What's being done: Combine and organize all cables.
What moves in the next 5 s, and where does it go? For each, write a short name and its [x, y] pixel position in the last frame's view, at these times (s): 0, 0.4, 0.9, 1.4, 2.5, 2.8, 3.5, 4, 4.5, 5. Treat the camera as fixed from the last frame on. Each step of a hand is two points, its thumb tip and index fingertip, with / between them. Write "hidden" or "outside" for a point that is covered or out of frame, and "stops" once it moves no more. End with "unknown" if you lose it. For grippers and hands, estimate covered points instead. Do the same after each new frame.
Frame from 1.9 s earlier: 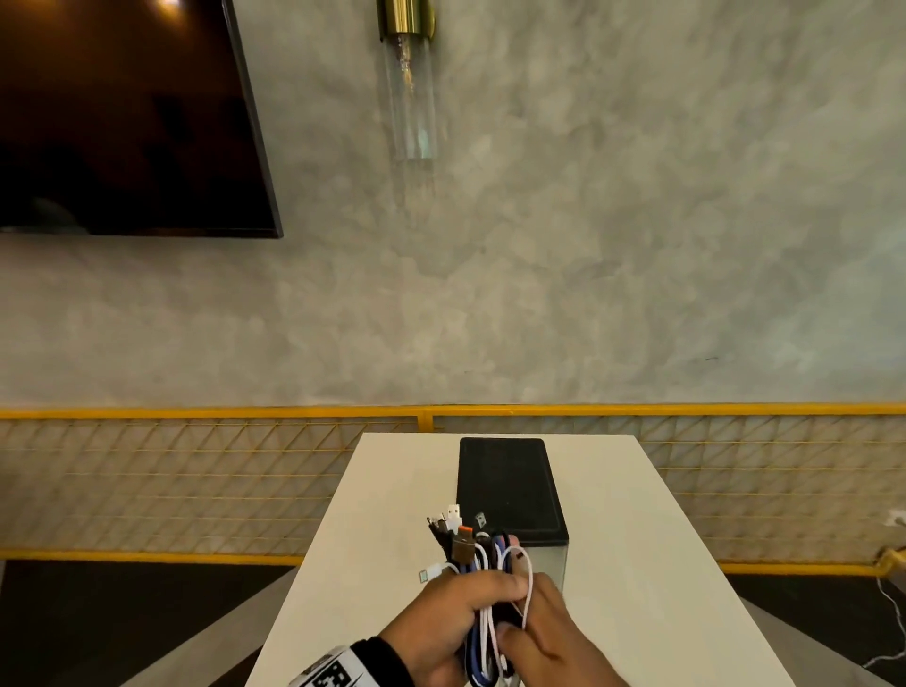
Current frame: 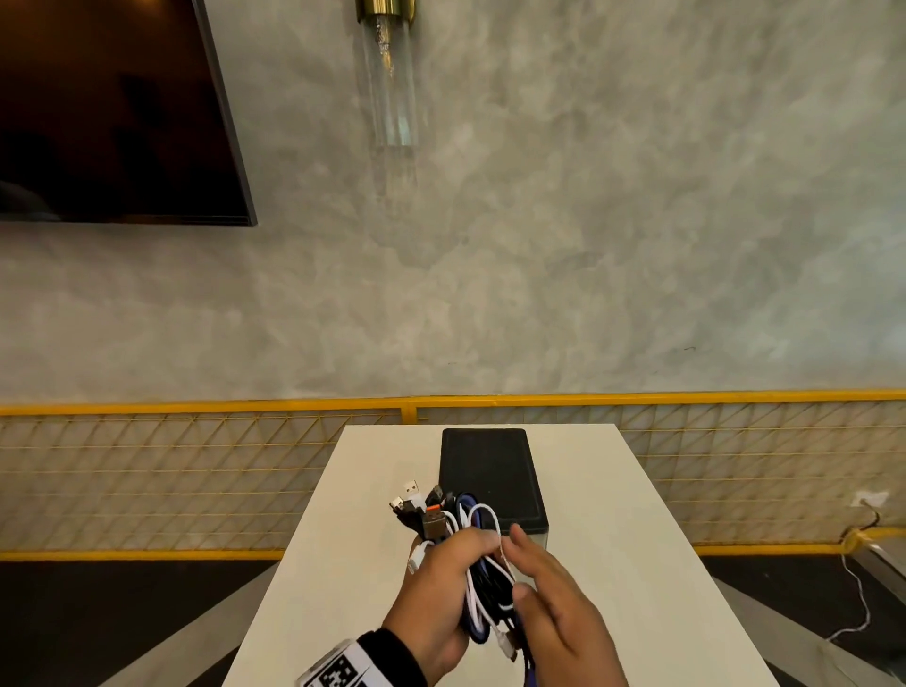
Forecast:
bundle of white, blue and black cables: [474, 567] [472, 572] [476, 578] [457, 565] [463, 563] [451, 567] [443, 642] outside [482, 684] [458, 606]
right hand: [507, 596]/[488, 541] [492, 596]/[475, 544] [482, 631]/[481, 583] [479, 643]/[480, 566] [498, 591]/[464, 571] [472, 651]/[494, 563] outside/[495, 684] outside/[510, 601] outside/[504, 604] [532, 582]/[546, 599]

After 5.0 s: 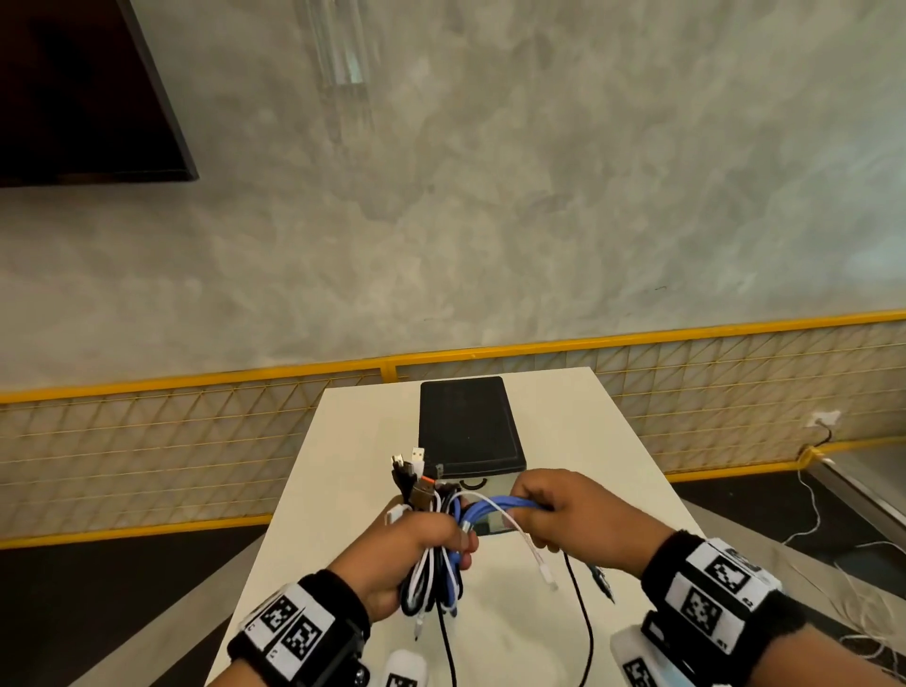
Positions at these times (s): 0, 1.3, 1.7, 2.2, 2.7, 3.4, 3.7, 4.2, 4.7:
bundle of white, blue and black cables: [436, 538] [447, 522] [443, 518] [409, 479] [421, 539] [448, 541] [448, 551] [467, 576] [465, 553]
left hand: [467, 548]/[477, 536] [487, 495]/[491, 470] [477, 503]/[477, 490] [428, 459]/[436, 438] [444, 540]/[459, 517] [467, 533]/[490, 525] [486, 523]/[508, 521] [505, 558]/[520, 555] [499, 562]/[504, 563]
right hand: [505, 510]/[520, 524] [451, 557]/[455, 438] [454, 544]/[457, 423] [481, 576]/[463, 594] [488, 525]/[481, 538] [449, 520]/[475, 459] [440, 557]/[473, 427] [432, 605]/[458, 430] [428, 608]/[464, 443]

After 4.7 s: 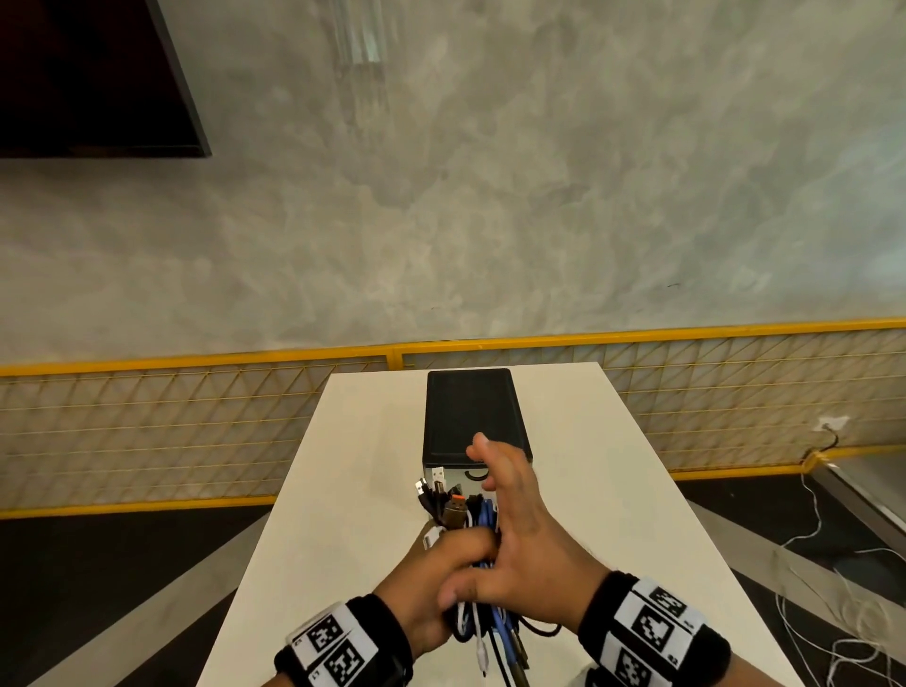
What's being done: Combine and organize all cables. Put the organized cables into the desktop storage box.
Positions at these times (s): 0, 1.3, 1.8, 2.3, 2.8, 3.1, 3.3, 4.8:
bundle of white, blue and black cables: [473, 545] [462, 520] [475, 537] [469, 526] [460, 512] [459, 519] [447, 532] [384, 508]
translucent drawer of the black-topped storage box: [467, 482] [467, 482] [467, 482] [467, 482] [467, 482] [467, 482] [467, 482] [465, 452]
left hand: [507, 556]/[511, 557] [497, 503]/[491, 504] [513, 513]/[507, 500] [490, 508]/[488, 499] [477, 492]/[470, 493] [494, 500]/[496, 512] [486, 512]/[493, 526] [404, 492]/[407, 484]
right hand: [435, 599]/[477, 436] [485, 530]/[461, 490] [502, 479]/[473, 461] [508, 480]/[459, 465] [446, 555]/[468, 465] [465, 560]/[438, 499] [460, 574]/[426, 508] [476, 523]/[475, 465]

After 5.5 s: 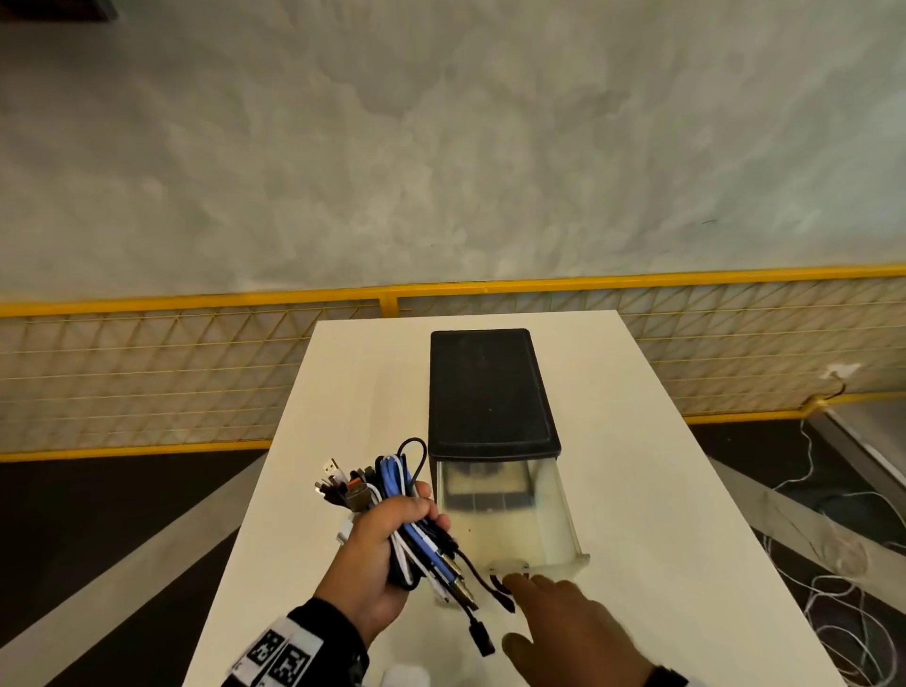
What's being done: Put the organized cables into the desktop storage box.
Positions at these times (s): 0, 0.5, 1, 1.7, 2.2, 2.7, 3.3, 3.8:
bundle of white, blue and black cables: [403, 527] [475, 486] hidden hidden hidden hidden [509, 523] [509, 523]
translucent drawer of the black-topped storage box: [505, 524] [528, 556] [531, 566] [534, 573] [534, 573] [534, 573] [534, 573] hidden
left hand: [433, 515]/[436, 496] [498, 475]/[496, 470] unknown
right hand: [501, 633]/[496, 581] [505, 685]/[485, 602] unknown

